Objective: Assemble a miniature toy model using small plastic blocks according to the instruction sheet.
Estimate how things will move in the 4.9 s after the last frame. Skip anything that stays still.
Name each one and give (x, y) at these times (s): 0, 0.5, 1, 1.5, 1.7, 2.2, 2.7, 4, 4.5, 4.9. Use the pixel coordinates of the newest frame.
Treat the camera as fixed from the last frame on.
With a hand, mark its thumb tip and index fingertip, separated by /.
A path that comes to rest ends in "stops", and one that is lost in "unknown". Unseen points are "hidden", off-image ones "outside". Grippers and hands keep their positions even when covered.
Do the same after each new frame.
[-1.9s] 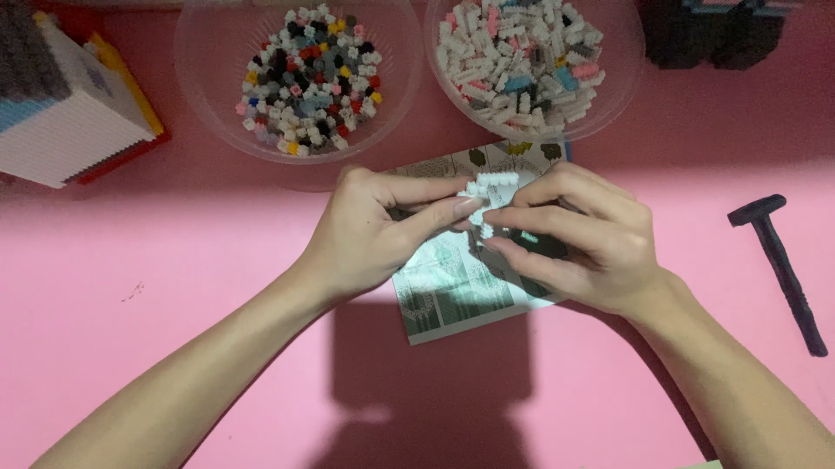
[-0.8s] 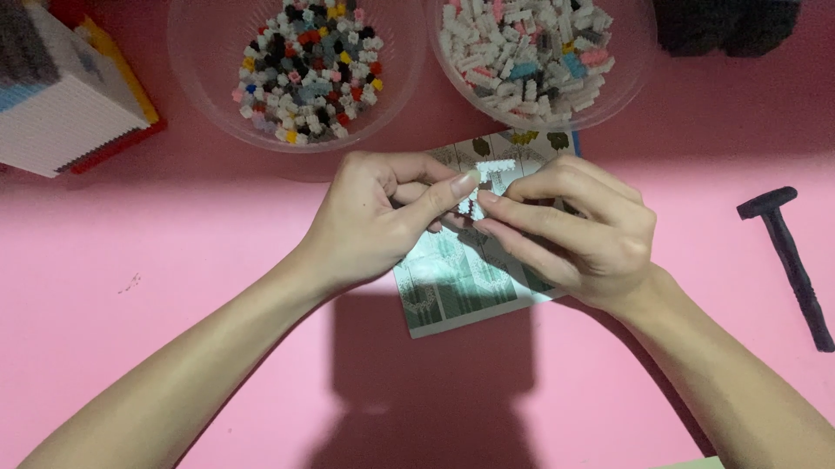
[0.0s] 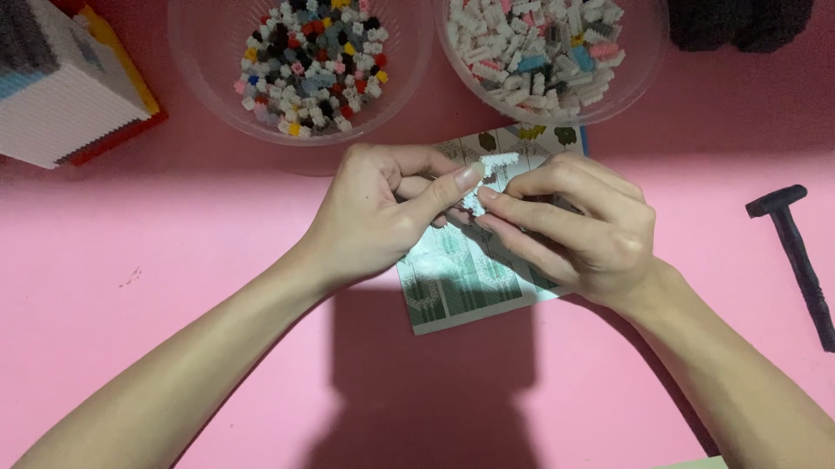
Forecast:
white block assembly: (487, 175) (487, 176) (486, 177) (484, 176) (484, 176) (475, 144) (488, 144) (492, 171) stops
left hand: (477, 174)/(481, 195) (478, 174)/(482, 199) (478, 174)/(480, 199) (476, 173)/(474, 204) (477, 173)/(476, 203) (466, 154)/(478, 168) (479, 168)/(484, 157) (480, 179)/(487, 179) stops
right hand: (485, 217)/(485, 197) (486, 217)/(488, 196) (485, 217)/(488, 198) (482, 217)/(488, 198) (479, 214)/(486, 197) (498, 215)/(507, 192) (526, 241)/(516, 202) (485, 215)/(489, 194) stops

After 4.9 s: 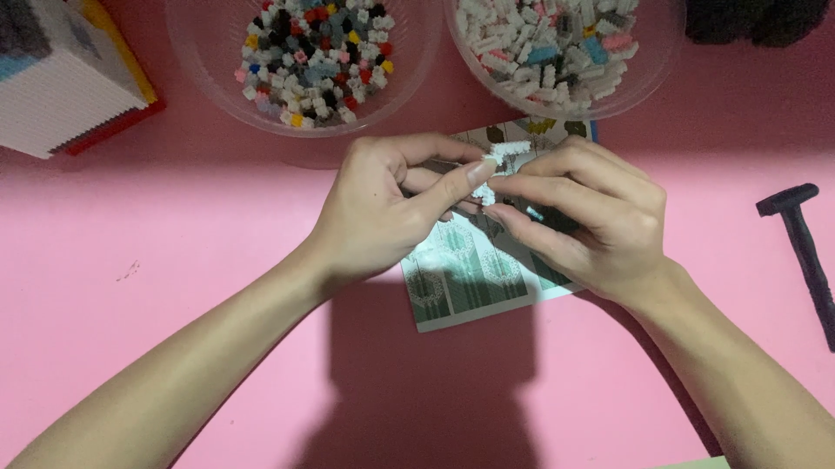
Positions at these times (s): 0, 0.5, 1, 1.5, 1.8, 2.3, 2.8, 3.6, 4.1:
white block assembly: (500, 163) (494, 159) (553, 150) (524, 203) (523, 200) (522, 201) (526, 203) (519, 174) (513, 174)
left hand: (487, 170)/(494, 170) (481, 167)/(486, 176) (462, 130)/(471, 170) (508, 219)/(499, 207) (504, 216)/(499, 206) (503, 214)/(498, 211) (507, 216)/(509, 212) (504, 205)/(501, 171) (492, 183)/(486, 179)
right hand: (488, 206)/(496, 183) (477, 201)/(495, 188) (570, 153)/(580, 144) (540, 208)/(540, 189) (531, 203)/(543, 184) (532, 202)/(542, 190) (533, 202)/(540, 192) (546, 182)/(552, 177) (525, 201)/(533, 200)

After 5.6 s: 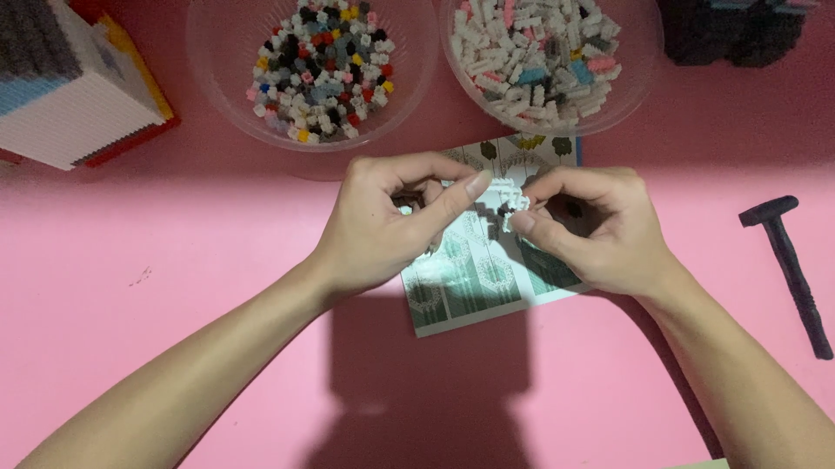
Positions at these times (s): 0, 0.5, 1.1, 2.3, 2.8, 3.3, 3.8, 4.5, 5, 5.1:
white block assembly: (506, 195) (504, 212) (503, 204) (502, 207) (506, 212) (506, 206) (506, 203) (512, 202) (506, 250) (508, 270)
left hand: (482, 186)/(483, 199) (496, 200)/(470, 218) (496, 209)/(477, 208) (494, 213)/(485, 212) (496, 212)/(486, 211) (492, 207)/(486, 207) (492, 207)/(487, 208) (496, 206)/(494, 226) (508, 269)/(490, 264) (499, 289)/(475, 292)
right hand: (514, 215)/(526, 219) (505, 225)/(517, 225) (510, 222)/(520, 223) (507, 216)/(518, 230) (537, 209)/(522, 229) (521, 221)/(523, 227) (504, 225)/(524, 229) (514, 203)/(527, 194) (515, 214)/(521, 210) (531, 211)/(537, 217)

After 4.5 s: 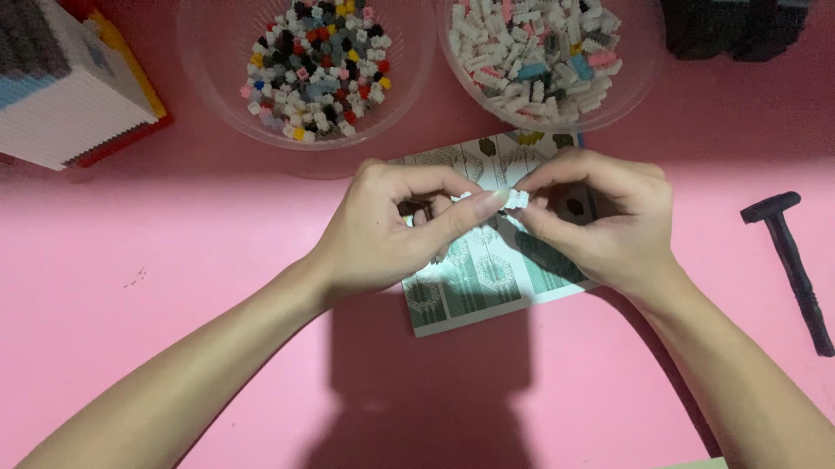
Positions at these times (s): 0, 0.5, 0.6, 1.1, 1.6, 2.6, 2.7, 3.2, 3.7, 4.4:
white block assembly: (511, 199) (505, 248) (507, 268) (517, 357) (528, 368) (523, 373) (522, 371) (526, 361) (527, 354) (490, 182)
tiny white block: hidden hidden hidden hidden hidden (562, 356) (557, 385) hidden hidden hidden
left hand: (495, 204)/(493, 224) (507, 267)/(489, 262) (499, 287)/(474, 290) (511, 386)/(501, 351) (521, 390)/(506, 362) (524, 404)/(509, 399) (530, 410)/(515, 392) (492, 389)/(517, 386) (497, 349)/(498, 331) (477, 157)/(481, 143)
right hand: (513, 200)/(526, 191) (514, 211)/(520, 207) (530, 208)/(536, 214) (424, 66)/(436, 58) (340, 91)/(371, 96) (558, 368)/(554, 353) (560, 392)/(552, 376) (544, 394)/(532, 398) (524, 349)/(529, 332) (495, 176)/(504, 140)

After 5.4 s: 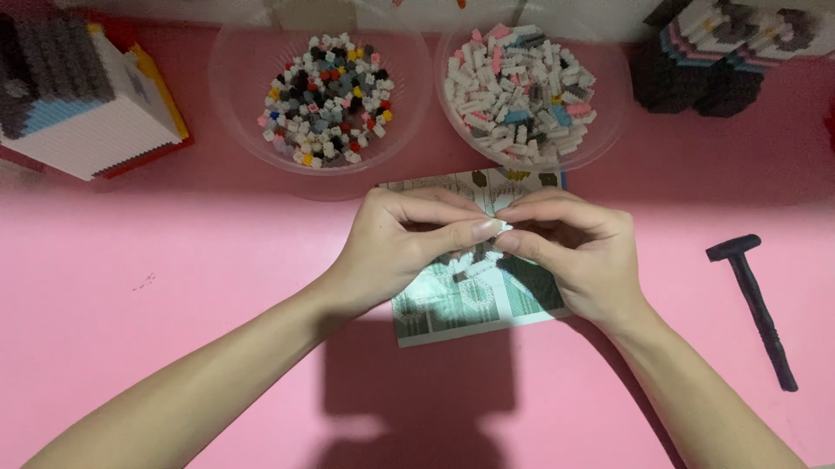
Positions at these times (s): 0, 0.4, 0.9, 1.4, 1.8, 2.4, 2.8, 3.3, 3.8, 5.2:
right hand: (498, 238)/(507, 214) (492, 239)/(503, 218) (501, 234)/(512, 208) (510, 228)/(513, 213) (508, 231)/(509, 217) (505, 231)/(507, 218) (502, 231)/(506, 219) (490, 236)/(494, 224) (491, 239)/(495, 227) (504, 234)/(502, 220)

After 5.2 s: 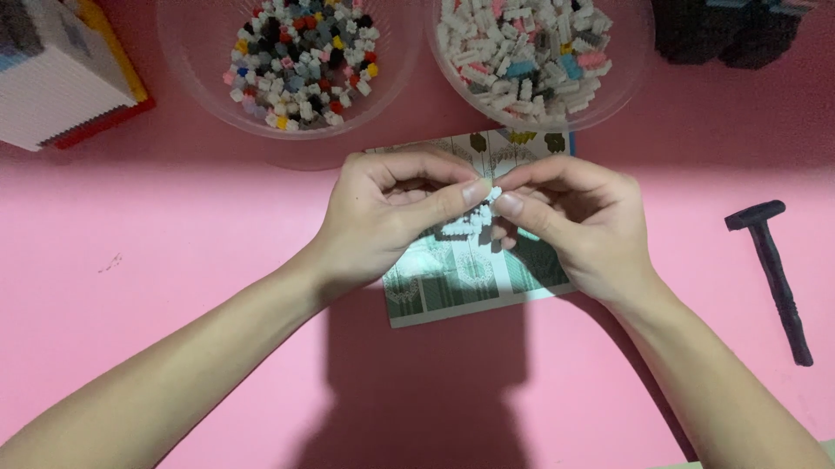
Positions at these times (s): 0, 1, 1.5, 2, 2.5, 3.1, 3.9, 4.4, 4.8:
white block assembly: (476, 219) (477, 216) (484, 200) (467, 180) (467, 170) (463, 169) (459, 191) (459, 196) (468, 198)
long white brick: hidden hidden hidden hidden hidden hidden (556, 180) (537, 192) (528, 196)
left hand: (480, 193)/(485, 190) (482, 196)/(486, 188) (485, 195)/(493, 182) (464, 165)/(468, 157) (461, 159)/(471, 152) (460, 164)/(474, 151) (479, 176)/(489, 164) (486, 193)/(483, 186) (480, 177)/(490, 190)
right hand: (501, 205)/(499, 190) (502, 204)/(501, 206) (506, 198)/(502, 203) (515, 206)/(517, 210) (467, 79)/(479, 70) (470, 70)/(476, 60) (554, 202)/(556, 158) (539, 199)/(533, 181) (533, 206)/(538, 187)

